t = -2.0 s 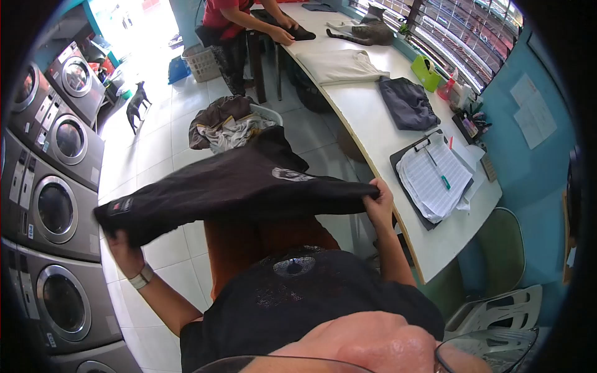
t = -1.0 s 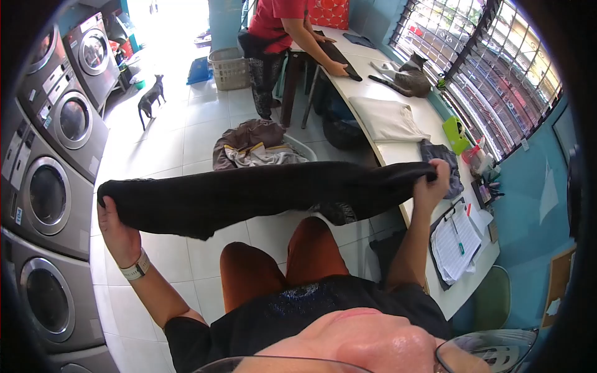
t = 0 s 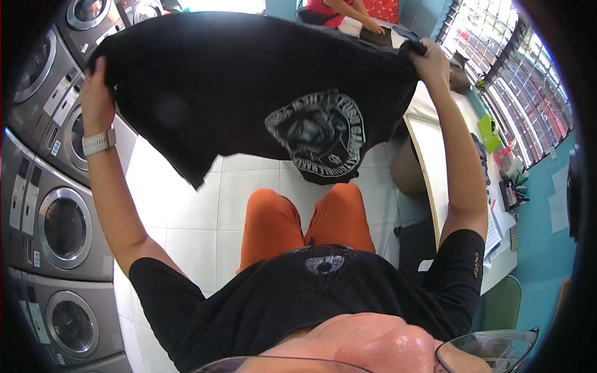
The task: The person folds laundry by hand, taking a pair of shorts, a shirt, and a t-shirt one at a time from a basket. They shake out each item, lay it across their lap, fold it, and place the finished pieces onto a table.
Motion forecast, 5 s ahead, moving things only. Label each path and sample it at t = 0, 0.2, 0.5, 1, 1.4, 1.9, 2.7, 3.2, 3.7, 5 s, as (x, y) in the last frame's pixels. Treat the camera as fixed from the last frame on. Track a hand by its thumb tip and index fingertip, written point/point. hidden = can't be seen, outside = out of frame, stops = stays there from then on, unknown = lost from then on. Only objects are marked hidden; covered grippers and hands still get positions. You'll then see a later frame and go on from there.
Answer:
black t-shirt with round white logo: (257, 93) (257, 100) (247, 114) (274, 121) (242, 150) (244, 135) (215, 175) (270, 141) (314, 157) (314, 182)
left hand: (110, 56)/(120, 53) (87, 44)/(99, 46) (74, 36)/(85, 38) (67, 51)/(75, 53) (78, 56)/(87, 59) (70, 90)/(79, 88) (72, 98)/(83, 96) (102, 106)/(108, 104) (162, 212)/(167, 196) (369, 232)/(373, 208)
right hand: (408, 54)/(414, 48) (413, 50)/(419, 44) (411, 54)/(411, 55) (426, 68)/(418, 67) (361, 146)/(343, 145) (377, 112)/(367, 109) (326, 158)/(311, 167) (384, 72)/(376, 69) (434, 169)/(428, 163) (406, 226)/(405, 218)

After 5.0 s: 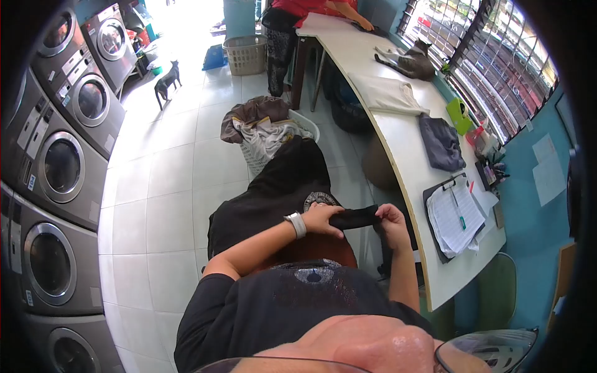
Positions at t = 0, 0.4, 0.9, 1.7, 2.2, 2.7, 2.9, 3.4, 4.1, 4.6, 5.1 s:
black t-shirt with round white logo: (278, 191) (273, 197) (259, 219) (254, 224) (267, 213) (269, 210) (278, 211) (277, 209) (279, 199) (255, 127) (245, 186)
left hand: (341, 234)/(344, 209) (328, 223)/(334, 207) (317, 264)/(328, 260) (209, 259)/(208, 260) (218, 215)/(216, 219) (204, 214)/(208, 216) (214, 233)/(216, 241) (214, 272)/(217, 276) (169, 223)/(170, 221) (90, 99)/(93, 88) (52, 187)/(61, 170)
right hand: (380, 223)/(378, 216) (377, 223)/(376, 208) (376, 266)/(368, 256) (387, 261)/(374, 254) (385, 266)/(375, 259) (386, 260)/(375, 255) (386, 256)/(374, 251) (382, 249)/(371, 244) (396, 148)/(390, 142) (474, 35)/(474, 28) (492, 99)/(485, 86)

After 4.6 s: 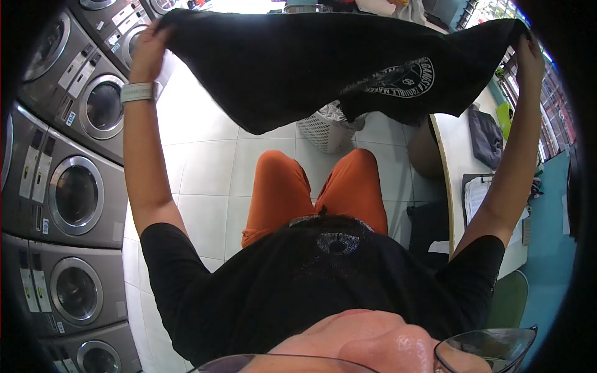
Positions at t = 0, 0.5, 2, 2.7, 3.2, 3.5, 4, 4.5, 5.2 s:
black t-shirt with round white logo: (322, 63) (315, 89) (303, 135) (319, 170) (314, 153) (319, 171) (329, 183) (336, 182) (317, 178)
left hand: (163, 21)/(166, 14) (107, 88)/(121, 74) (188, 133)/(199, 132) (212, 192)/(212, 185) (206, 149)/(205, 148) (211, 178)/(211, 176) (318, 157)/(315, 155) (341, 161)/(340, 160) (254, 169)/(257, 167)

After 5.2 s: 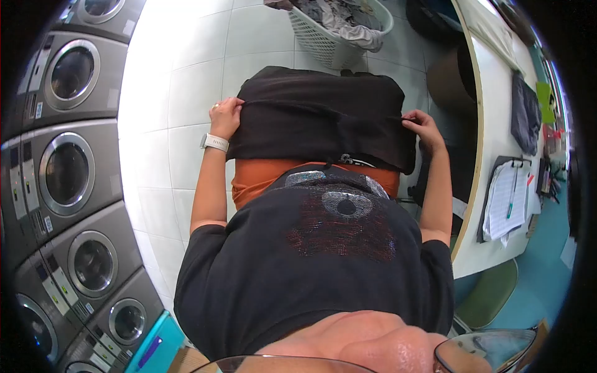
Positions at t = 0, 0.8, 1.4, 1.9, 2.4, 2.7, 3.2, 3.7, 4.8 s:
left hand: (238, 106)/(242, 103) (237, 119)/(255, 120) (64, 68)/(45, 81) (115, 53)/(109, 51) (286, 94)/(278, 82) (268, 77)/(264, 79) (248, 91)/(256, 98) (243, 98)/(251, 101) (180, 101)/(185, 97)
right hand: (403, 124)/(404, 120) (400, 102)/(388, 107) (399, 107)/(398, 110) (402, 110)/(404, 113) (364, 90)/(364, 83) (368, 79)/(370, 80) (376, 87)/(377, 94) (381, 91)/(386, 98) (433, 114)/(429, 108)

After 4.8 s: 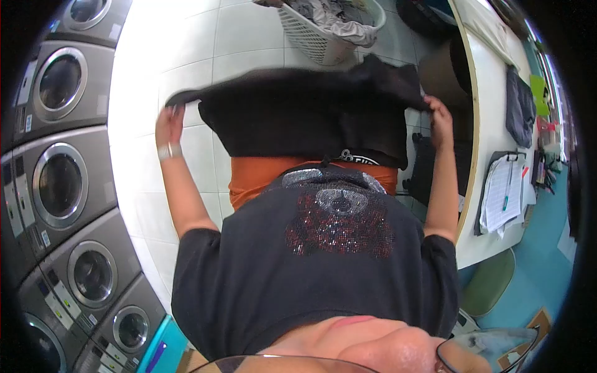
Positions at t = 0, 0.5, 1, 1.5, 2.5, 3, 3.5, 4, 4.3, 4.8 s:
black t-shirt with round white logo: (306, 112) (325, 124) (334, 129) (326, 130) (320, 125) (322, 118) (317, 120) (314, 121) (317, 121) (322, 118)
left hand: (172, 106)/(176, 102) (271, 94)/(270, 88) (370, 122)/(374, 106) (353, 169)/(358, 165) (356, 120)/(360, 102) (363, 136)/(376, 125) (363, 140)/(376, 127) (361, 141)/(376, 131) (359, 146)/(379, 144) (360, 144)/(373, 136)
right hand: (429, 110)/(426, 105) (416, 112)/(406, 115) (422, 115)/(421, 114) (434, 178)/(434, 171) (411, 125)/(412, 128) (422, 99)/(406, 98) (398, 90)/(402, 91) (395, 95)/(393, 96) (394, 99)/(392, 94) (397, 89)/(396, 85)

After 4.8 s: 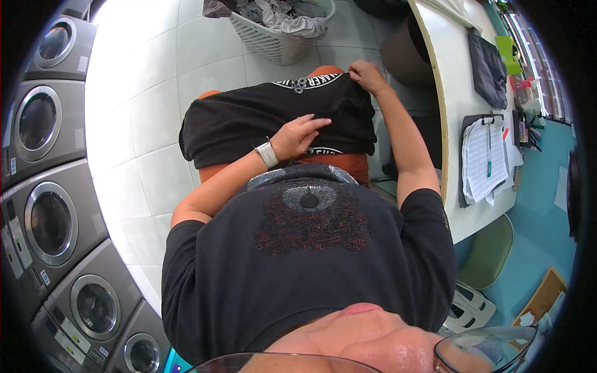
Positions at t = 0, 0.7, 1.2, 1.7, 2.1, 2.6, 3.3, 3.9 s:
left hand: (316, 135)/(329, 125) (317, 114)/(317, 98) (307, 110)/(307, 92) (310, 113)/(309, 96) (310, 113)/(307, 94) (310, 114)/(307, 95) (305, 110)/(305, 94) (256, 114)/(241, 91)
right hand: (352, 74)/(350, 70) (372, 95)/(377, 91) (368, 95)/(380, 80) (367, 100)/(366, 86) (325, 106)/(324, 94) (367, 106)/(372, 112) (368, 122)/(364, 107) (303, 111)/(305, 96)

